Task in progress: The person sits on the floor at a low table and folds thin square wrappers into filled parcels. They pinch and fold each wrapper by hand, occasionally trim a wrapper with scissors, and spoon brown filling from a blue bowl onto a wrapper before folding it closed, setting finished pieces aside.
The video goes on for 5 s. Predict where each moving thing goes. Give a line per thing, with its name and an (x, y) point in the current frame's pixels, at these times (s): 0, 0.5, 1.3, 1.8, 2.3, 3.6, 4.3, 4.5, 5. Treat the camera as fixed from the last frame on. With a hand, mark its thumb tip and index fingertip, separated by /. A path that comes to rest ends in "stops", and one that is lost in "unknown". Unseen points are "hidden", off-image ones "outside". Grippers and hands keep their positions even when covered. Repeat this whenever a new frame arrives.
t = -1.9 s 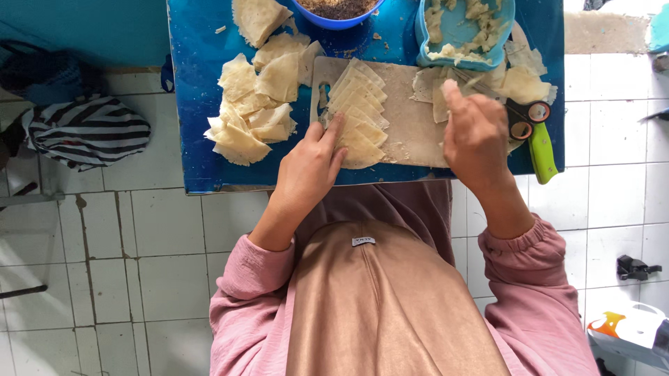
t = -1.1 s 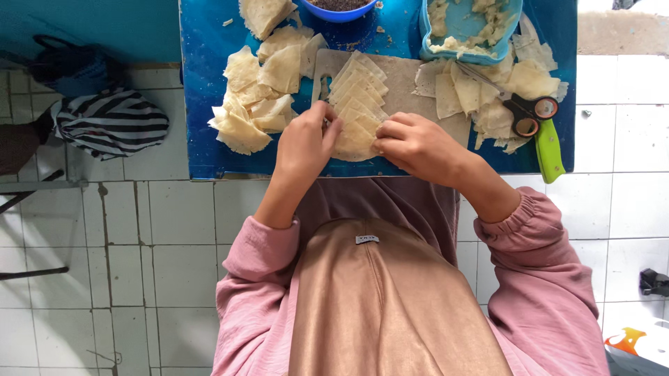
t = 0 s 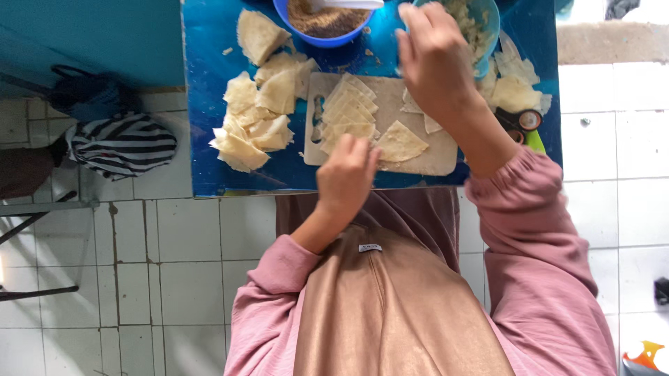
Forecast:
white plastic spoon: (345, 4) outside (414, 89) (422, 155) (416, 97) (352, 16) stops
left hand: (377, 149)/(365, 143) (390, 148)/(383, 144) (374, 153)/(372, 126) (378, 152)/(369, 118) (381, 151)/(381, 131) (384, 157)/(387, 150) (388, 146)/(381, 143) (384, 150)/(381, 148) (387, 147)/(377, 144)
right hand: (407, 37)/(406, 17) outside (462, 80)/(443, 80) (447, 172)/(440, 160) (447, 112)/(436, 103) (401, 166)/(396, 151) (396, 155)/(403, 151) (397, 152)/(398, 147) (393, 146)/(397, 141)

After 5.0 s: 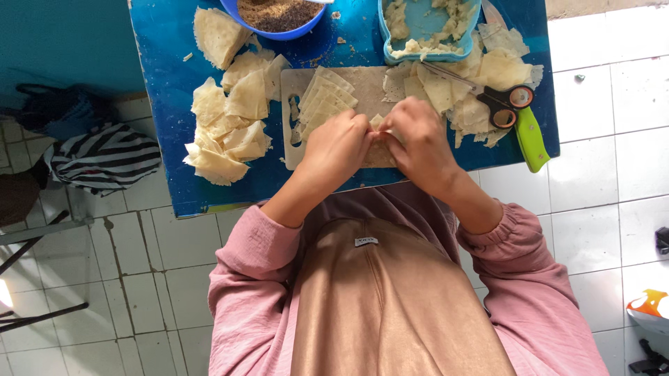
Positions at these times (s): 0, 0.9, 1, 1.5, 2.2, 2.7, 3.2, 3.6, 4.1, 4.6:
white plastic spoon: (319, 1) (319, 1) (319, 1) (319, 1) (319, 1) (319, 1) outside outside outside (416, 122)
thin triangular pastry wrapper: (376, 125) (380, 124) (375, 119) (367, 104) hidden hidden hidden hidden hidden hidden
thin triangular pastry wrapper: hidden hidden hidden (349, 139) (340, 137) (377, 131) (385, 127) (385, 127) (385, 127) (378, 140)
left hand: (375, 136)/(364, 134) (360, 147)/(370, 118) (358, 143)/(369, 113) (332, 124)/(323, 86) (314, 136)/(309, 130) (316, 143)/(313, 130) (370, 141)/(362, 134) (366, 137)/(365, 121) (362, 137)/(361, 120) (359, 141)/(352, 118)
right hand: (381, 134)/(385, 129) (388, 129)/(384, 118) (387, 130)/(381, 118) (378, 103)/(382, 97) (369, 125)/(353, 116) (414, 130)/(401, 118) outside outside outside (452, 111)/(431, 109)

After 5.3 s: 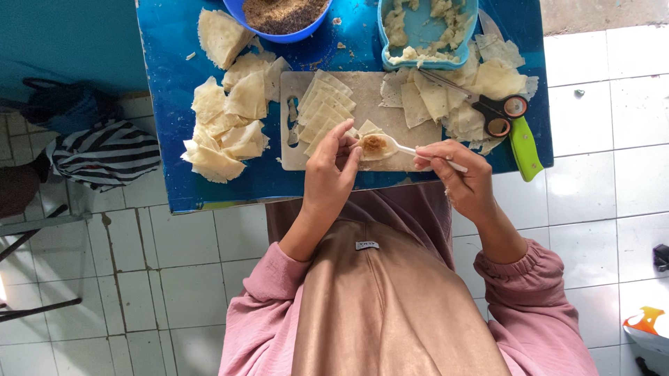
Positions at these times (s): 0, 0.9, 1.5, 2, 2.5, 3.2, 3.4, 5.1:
white plastic spoon: (410, 151) outside outside stops
left hand: (359, 149)/(351, 121) (370, 146)/(365, 136) (369, 155)/(363, 150) (367, 156)/(362, 139) (367, 153)/(365, 144) (364, 136)/(354, 133) (355, 134)/(351, 118) (298, 127)/(291, 114)
right hand: (436, 157)/(423, 150) outside (390, 147)/(399, 145) (378, 147)/(380, 140) (378, 144)/(386, 142) (374, 142)/(376, 134) (371, 149)/(374, 140) unknown

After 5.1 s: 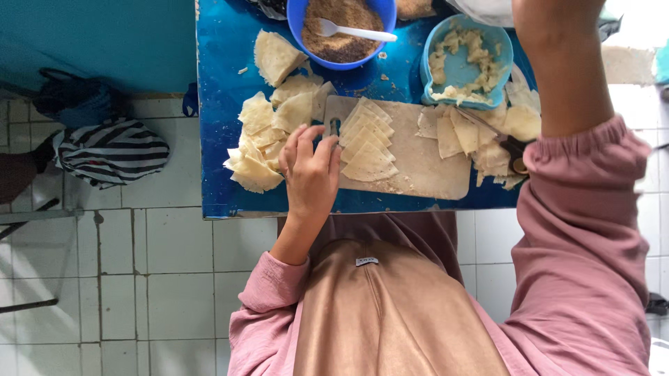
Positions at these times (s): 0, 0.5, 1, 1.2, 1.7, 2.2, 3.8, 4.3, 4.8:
white plastic spoon: (353, 31) (353, 31) (353, 31) (353, 31) (336, 20) (394, 75) hidden hidden hidden
thin triangular pastry wrapper: (369, 165) (369, 168) (401, 167) (401, 167) (401, 167) (401, 167) (395, 167) (393, 174) (390, 174)
left hand: (339, 151)/(335, 139) (349, 157)/(345, 152) (384, 174)/(376, 168) (389, 168)/(383, 163) (379, 168)/(379, 154) (379, 170)/(378, 154) (386, 172)/(382, 162) (386, 178)/(382, 173) (384, 180)/(384, 169)

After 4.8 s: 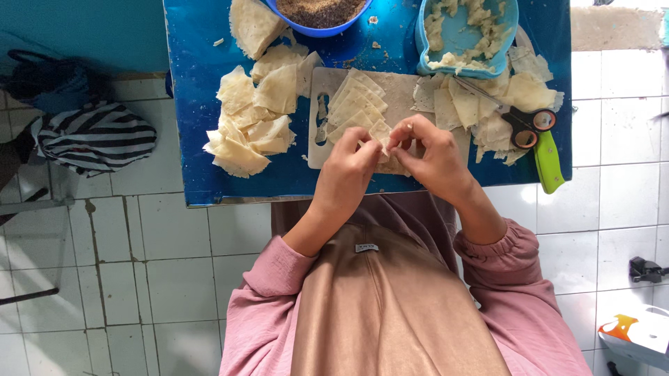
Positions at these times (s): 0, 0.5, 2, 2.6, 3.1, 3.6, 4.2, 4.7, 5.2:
white plastic spoon: hidden hidden outside outside outside outside outside outside (375, 5)
thin triangular pastry wrapper: (385, 149) (384, 141) (394, 153) (385, 133) hidden hidden hidden hidden hidden
thin triangular pastry wrapper: hidden hidden hidden (369, 145) (369, 145) (375, 142) (391, 139) (391, 139) (373, 144)
left hand: (378, 155)/(378, 144) (375, 160)/(375, 147) (386, 167)/(386, 141) (358, 140)/(351, 105) (333, 125)/(329, 112) (349, 126)/(343, 117) (373, 141)/(368, 132) (365, 139)/(362, 127) (352, 144)/(345, 137)
right hand: (394, 150)/(395, 137) (390, 149)/(397, 145) (403, 160)/(399, 150) (394, 137)/(394, 126) unknown

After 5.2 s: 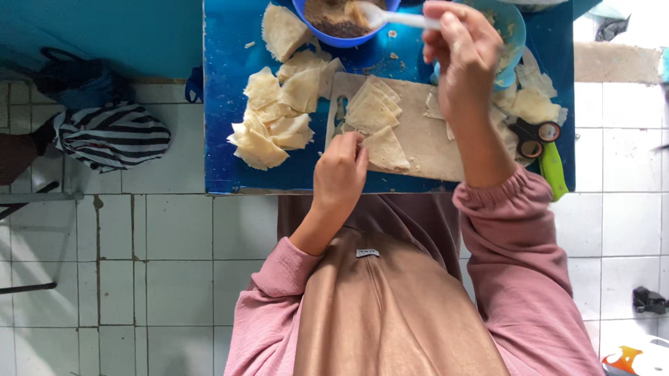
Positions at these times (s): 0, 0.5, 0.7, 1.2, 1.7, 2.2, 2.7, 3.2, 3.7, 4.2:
white plastic spoon: (399, 18) (423, 162) (425, 165) (431, 121) (338, 4) hidden hidden hidden hidden hidden
left hand: (366, 148)/(360, 141) (367, 158)/(366, 150) (364, 157)/(365, 147) (377, 158)/(377, 146) (379, 160)/(375, 154) (378, 166)/(379, 159) (377, 165)/(379, 157) (378, 169)/(381, 159) (375, 166)/(378, 156) (378, 156)/(380, 149)
right hand: (452, 19)/(437, 13) (456, 167)/(441, 159) (451, 174)/(439, 166) (485, 126)/(469, 120) (413, 14)/(423, 17) (405, 164)/(409, 162) (390, 164)/(392, 159) (396, 165)/(402, 158) (393, 161)/(394, 154) (388, 155)/(389, 150)

